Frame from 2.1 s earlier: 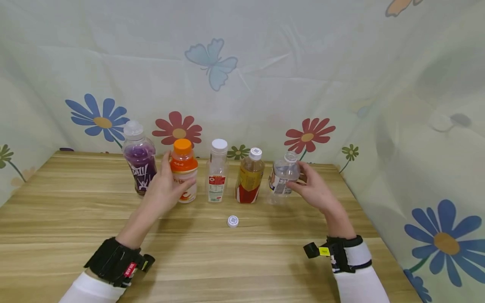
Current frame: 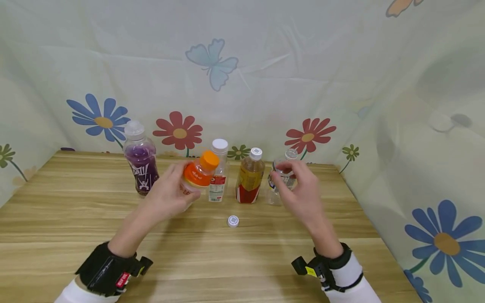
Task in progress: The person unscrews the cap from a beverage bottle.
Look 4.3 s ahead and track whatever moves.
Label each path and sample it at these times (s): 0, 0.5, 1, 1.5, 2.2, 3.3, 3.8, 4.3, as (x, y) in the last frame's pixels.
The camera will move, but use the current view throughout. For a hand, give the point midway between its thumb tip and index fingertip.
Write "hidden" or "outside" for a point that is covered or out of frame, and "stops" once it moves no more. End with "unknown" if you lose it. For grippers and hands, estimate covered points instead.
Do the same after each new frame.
orange and white drink bottle: (194, 180) (203, 190) (211, 199) (214, 204) (216, 200) (215, 198) (218, 199) (221, 201)
orange bottle cap: (209, 160) (223, 172) (236, 185) (243, 196) (248, 191) (247, 189) (249, 189) (252, 193)
left hand: (202, 177) (210, 186) (218, 195) (221, 200) (219, 197) (219, 195) (221, 196) (224, 199)
right hand: (277, 171) (253, 186) (245, 184) (245, 194) (251, 188) (249, 186) (253, 184) (260, 189)

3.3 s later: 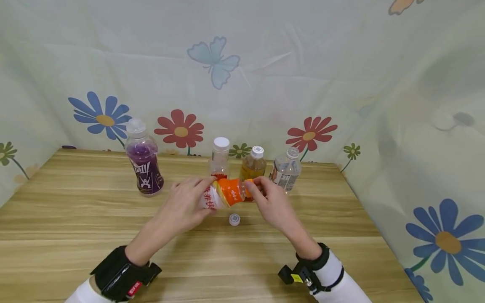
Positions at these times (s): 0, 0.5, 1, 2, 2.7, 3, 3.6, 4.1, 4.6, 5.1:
right hand: (250, 184) (254, 183) (261, 187) (258, 188) (252, 178) (250, 180) (250, 182) stops

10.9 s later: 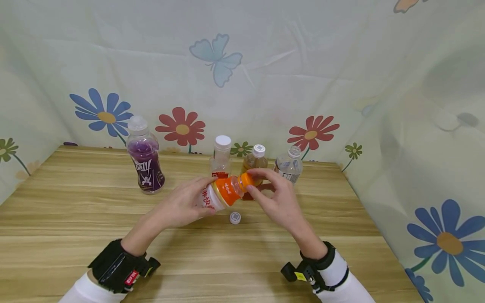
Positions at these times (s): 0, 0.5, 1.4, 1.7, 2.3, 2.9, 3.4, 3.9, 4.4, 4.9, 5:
orange and white drink bottle: (217, 195) (217, 194) (216, 196) (217, 196) (217, 195) (216, 196) (216, 195) (211, 191) (206, 185) (199, 176) (199, 175)
orange bottle cap: (247, 180) (247, 179) (247, 183) (247, 184) (248, 181) (247, 182) (248, 182) (251, 181) (249, 196) (251, 213) (251, 215)
left hand: (221, 193) (221, 194) (221, 194) (221, 194) (220, 194) (220, 194) (220, 193) (216, 189) (212, 184) (205, 175) (204, 174)
right hand: (251, 181) (251, 181) (252, 181) (251, 182) (252, 182) (251, 181) (250, 182) (252, 182) (248, 197) (250, 213) (251, 215)

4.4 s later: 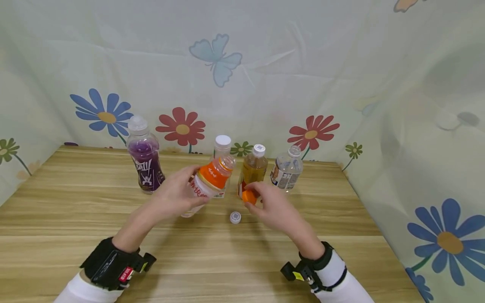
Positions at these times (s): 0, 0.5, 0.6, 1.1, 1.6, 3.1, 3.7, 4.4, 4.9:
orange and white drink bottle: (206, 185) (199, 176) (199, 174) (194, 173) (188, 172) (185, 169) stops
orange bottle cap: (249, 196) (251, 212) (251, 215) (249, 218) stops
left hand: (212, 183) (205, 175) (204, 174) (198, 172) (192, 169) (185, 159) (197, 158) (222, 178) (227, 186)
right hand: (248, 197) (251, 212) (251, 215) (250, 219) (249, 219) (259, 173) (262, 164) (257, 156) (255, 160)

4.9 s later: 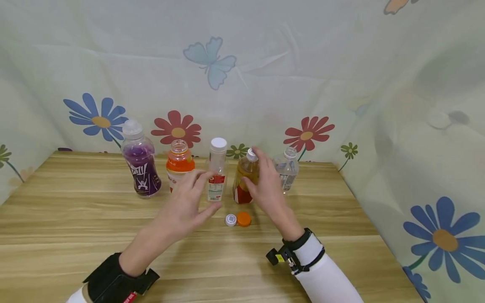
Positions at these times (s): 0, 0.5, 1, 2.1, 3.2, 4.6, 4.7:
bottle with yellow and red label: (246, 178) (249, 180) (241, 187) (222, 193) (219, 196) stops
left hand: (223, 188) (226, 190) (227, 190) (225, 193) (218, 197) stops
right hand: (251, 162) (255, 163) (251, 167) (245, 173) (260, 185) stops

